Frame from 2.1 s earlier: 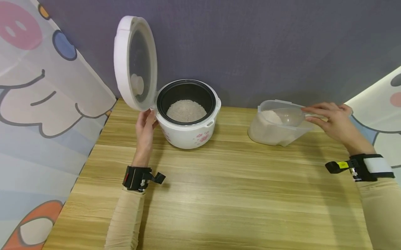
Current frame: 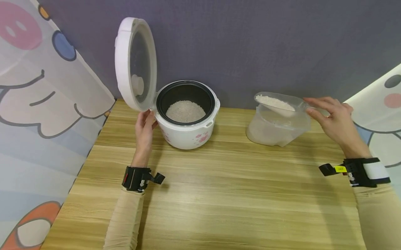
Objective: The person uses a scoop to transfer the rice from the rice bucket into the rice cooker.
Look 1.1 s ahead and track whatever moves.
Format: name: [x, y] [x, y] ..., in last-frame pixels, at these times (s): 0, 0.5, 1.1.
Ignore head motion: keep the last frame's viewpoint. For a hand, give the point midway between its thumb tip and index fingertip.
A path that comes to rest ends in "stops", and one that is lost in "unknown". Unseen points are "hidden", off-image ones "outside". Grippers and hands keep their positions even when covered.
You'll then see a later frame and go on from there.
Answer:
clear plastic rice scoop: [290, 106] [266, 98] [241, 93]
right hand: [312, 103] [287, 93] [257, 85]

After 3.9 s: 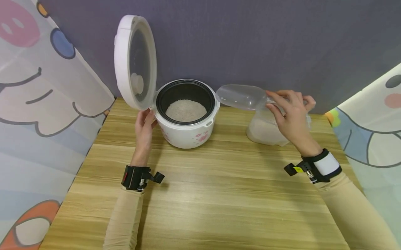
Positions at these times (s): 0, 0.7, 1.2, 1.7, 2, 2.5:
clear plastic rice scoop: [250, 98] [292, 106] [306, 111] [310, 112] [299, 114] [286, 117]
right hand: [270, 97] [314, 105] [332, 107] [320, 105] [318, 105] [306, 108]

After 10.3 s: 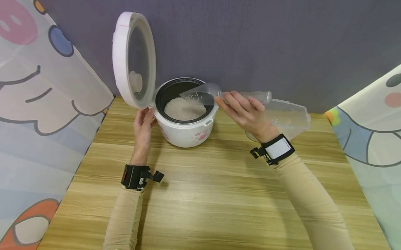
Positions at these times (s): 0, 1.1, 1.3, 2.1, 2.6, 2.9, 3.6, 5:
clear plastic rice scoop: [210, 94] [223, 94] [230, 96] [273, 104] [288, 109] [292, 112] [293, 117] [284, 120]
right hand: [222, 96] [238, 94] [248, 96] [293, 106] [309, 111] [313, 111] [309, 115] [293, 116]

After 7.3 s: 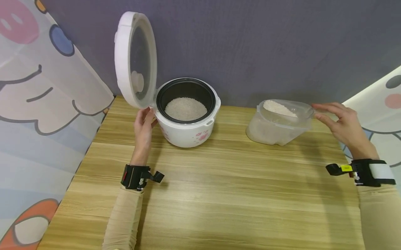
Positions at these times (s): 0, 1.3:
clear plastic rice scoop: [298, 110] [239, 92]
right hand: [319, 109] [257, 85]

